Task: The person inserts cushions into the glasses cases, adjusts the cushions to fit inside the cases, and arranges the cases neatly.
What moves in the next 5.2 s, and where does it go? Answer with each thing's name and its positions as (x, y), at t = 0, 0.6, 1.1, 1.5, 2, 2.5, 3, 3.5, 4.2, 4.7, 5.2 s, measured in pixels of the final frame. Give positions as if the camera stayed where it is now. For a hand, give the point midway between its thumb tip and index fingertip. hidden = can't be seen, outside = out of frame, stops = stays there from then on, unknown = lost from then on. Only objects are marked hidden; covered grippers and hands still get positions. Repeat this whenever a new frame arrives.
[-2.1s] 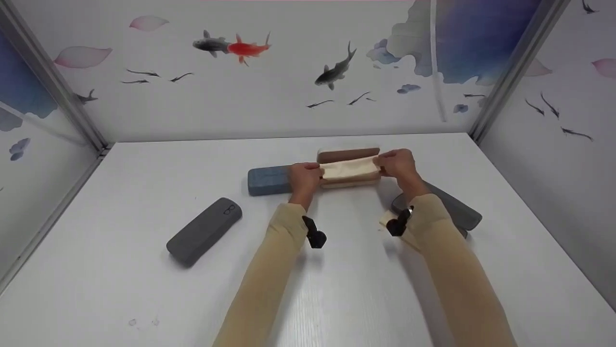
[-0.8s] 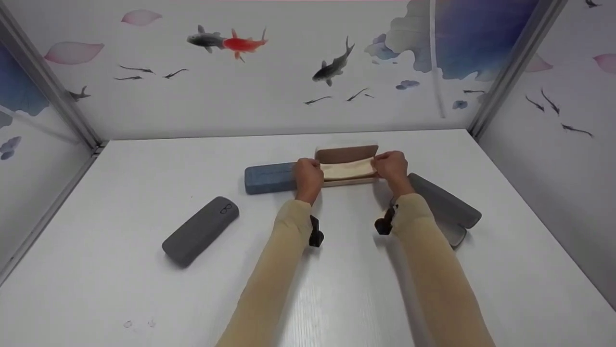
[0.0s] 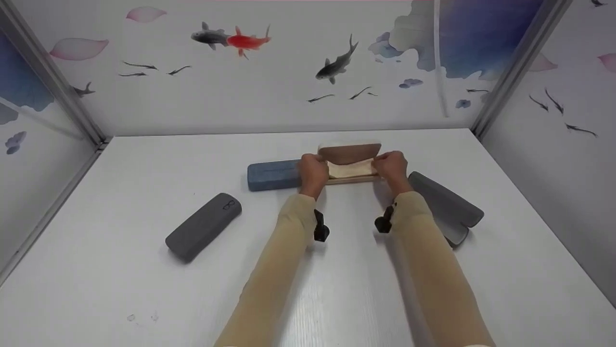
left hand: (324, 167) (325, 165) (327, 159) (334, 152) (333, 151) (325, 152) (330, 159) (328, 164) (331, 168) (327, 173) (325, 175)
right hand: (380, 163) (382, 165) (391, 159) (388, 144) (382, 146) (381, 149) (377, 156) (375, 162) (380, 164) (379, 169) (380, 175)

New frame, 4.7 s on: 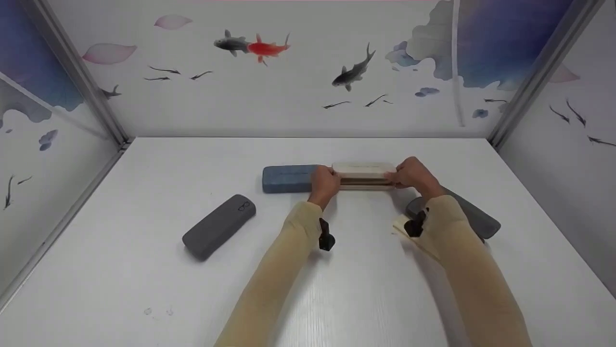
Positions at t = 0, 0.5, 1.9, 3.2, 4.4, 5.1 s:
folded pale yellow cushion cloth: (413, 238) (413, 238) (413, 238) (413, 238) (434, 246) (436, 242)
left hand: (340, 178) (338, 181) (343, 162) (401, 195) (404, 215) (408, 216)
right hand: (393, 176) (393, 183) (397, 165) (461, 207) (472, 263) (465, 263)

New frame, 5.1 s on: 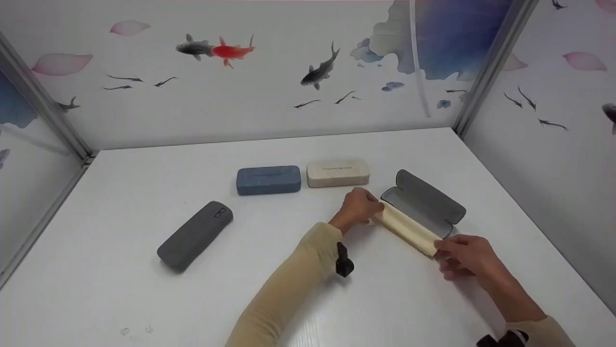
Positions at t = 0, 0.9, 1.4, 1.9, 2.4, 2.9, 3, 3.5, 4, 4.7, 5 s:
folded pale yellow cushion cloth: (407, 229) (419, 209) (419, 210) (419, 212) stops
left hand: (383, 207) (395, 188) (394, 188) (395, 187) (395, 183) (402, 167) (403, 170) (404, 178) stops
right hand: (438, 246) (447, 225) (449, 224) (449, 226) (451, 227) (474, 208) (474, 208) (462, 211) (457, 214) (453, 216) (452, 216)

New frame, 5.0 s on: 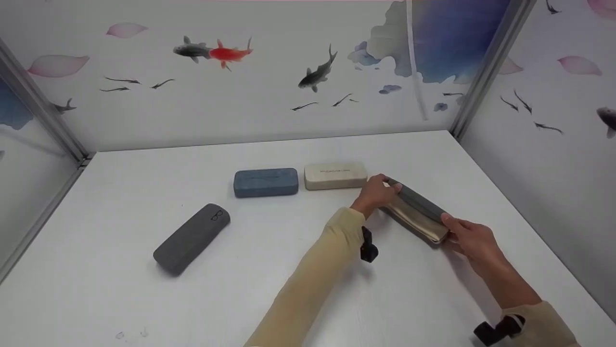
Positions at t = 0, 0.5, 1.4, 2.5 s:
left hand: (399, 185) (398, 185) (395, 187) (390, 197)

